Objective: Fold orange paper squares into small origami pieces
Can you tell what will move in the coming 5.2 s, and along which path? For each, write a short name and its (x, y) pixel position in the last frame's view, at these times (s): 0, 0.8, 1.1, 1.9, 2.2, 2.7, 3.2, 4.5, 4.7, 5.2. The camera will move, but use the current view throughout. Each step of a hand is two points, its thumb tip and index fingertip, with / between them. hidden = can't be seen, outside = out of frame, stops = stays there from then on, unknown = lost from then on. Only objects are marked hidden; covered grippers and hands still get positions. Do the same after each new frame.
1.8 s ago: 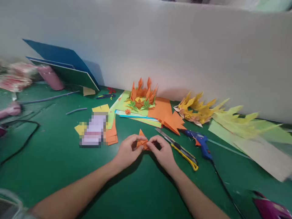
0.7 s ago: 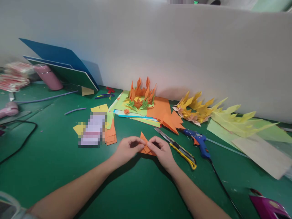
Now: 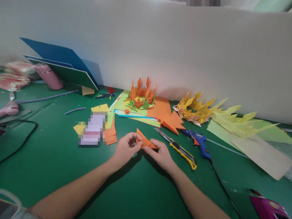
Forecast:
left hand: (143, 143)/(140, 141) (143, 143)/(145, 143) (145, 145)/(145, 144) (146, 143)/(142, 139) (145, 142)/(140, 138) (146, 145)/(137, 134) (146, 145)/(138, 134) (145, 142)/(141, 135) (146, 144)/(144, 139) (145, 145)/(142, 140)
right hand: (144, 147)/(151, 153) (145, 144)/(149, 155) (145, 144)/(150, 155) (145, 146)/(148, 154) (145, 145)/(145, 153) (151, 139)/(149, 153) (151, 139)/(149, 150) (149, 140)/(148, 137) (151, 139)/(147, 137) (148, 144)/(145, 141)

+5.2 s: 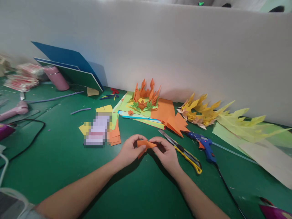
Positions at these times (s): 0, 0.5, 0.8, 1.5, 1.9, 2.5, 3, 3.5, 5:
small folded orange paper: (146, 145) (147, 149) (147, 150) (146, 153) (145, 153) (145, 152) (146, 148) stops
left hand: (149, 147)/(146, 142) (150, 143)/(148, 145) (149, 143)/(148, 145) (150, 143)/(148, 145) (149, 142)/(147, 145) (149, 140)/(147, 141) (149, 141)/(148, 141) stops
right hand: (153, 146)/(150, 142) (153, 145)/(150, 145) (154, 145)/(149, 145) (153, 147)/(148, 147) (152, 148)/(147, 146) (152, 147)/(144, 141) (151, 143)/(150, 139) (152, 143)/(150, 147) (148, 145)/(151, 146)

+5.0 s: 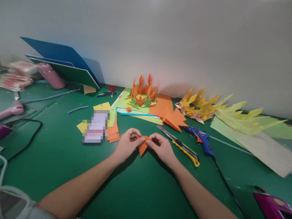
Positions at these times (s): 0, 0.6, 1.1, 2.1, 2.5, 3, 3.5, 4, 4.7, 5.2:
small folded orange paper: (143, 145) (142, 139) (140, 135) (142, 139) stops
left hand: (147, 138)/(139, 137) (146, 136)/(139, 139) (142, 133)/(133, 131) (143, 136)/(141, 135) (145, 138)/(142, 136) (145, 139)/(143, 137) (148, 141)/(145, 137) (149, 146)/(146, 137) (144, 143)/(148, 138) (145, 143)/(149, 139)
right hand: (146, 141)/(149, 142) (153, 134)/(148, 138) (148, 142)/(148, 142) stops

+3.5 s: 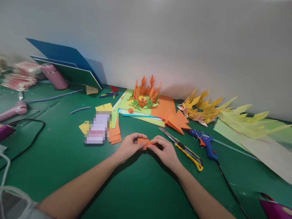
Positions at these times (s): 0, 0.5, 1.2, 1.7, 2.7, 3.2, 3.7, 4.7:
small folded orange paper: (144, 143) (144, 143) (144, 143) (145, 143) (145, 144) (145, 138) (145, 141) (149, 149)
left hand: (151, 143)/(147, 138) (151, 148)/(148, 139) (146, 145)/(150, 140) (147, 145)/(151, 141) (149, 146)/(152, 142) (148, 141)/(140, 132) (153, 147)/(145, 134) (150, 144)/(146, 146)
right hand: (148, 145)/(148, 147) (148, 145)/(148, 147) (148, 143)/(150, 145) (149, 143)/(151, 145) (149, 143)/(152, 145) (147, 145)/(149, 145) (150, 144)/(155, 148) (151, 141)/(151, 146)

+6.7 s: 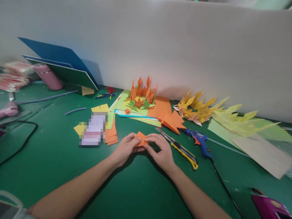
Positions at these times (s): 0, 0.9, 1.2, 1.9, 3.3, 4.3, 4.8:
left hand: (145, 137)/(140, 141) (147, 140)/(146, 141) (147, 139)/(146, 141) (150, 143)/(147, 142) (150, 144)/(146, 146) (151, 148)/(145, 139) (145, 141)/(142, 139)
right hand: (145, 144)/(144, 142) (146, 143)/(143, 143) (147, 141)/(146, 143) (148, 140)/(149, 144) (148, 144)/(149, 151) (151, 140)/(152, 148) (147, 143)/(150, 144)

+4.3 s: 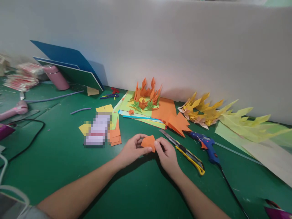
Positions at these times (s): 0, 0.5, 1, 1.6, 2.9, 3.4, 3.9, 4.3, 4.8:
left hand: (156, 150)/(149, 140) (150, 142)/(147, 140) (146, 146)/(149, 144) (150, 145)/(145, 137) (149, 140)/(142, 143) (150, 140)/(144, 144) (150, 140)/(147, 144) (150, 141)/(146, 145) (148, 142)/(145, 145)
right hand: (155, 142)/(156, 150) (152, 144)/(154, 145) (153, 144)/(146, 138) (151, 144)/(148, 142) (149, 145)/(148, 143) (150, 149)/(145, 147) (150, 149)/(144, 147) (150, 149)/(144, 148) (151, 145)/(155, 142)

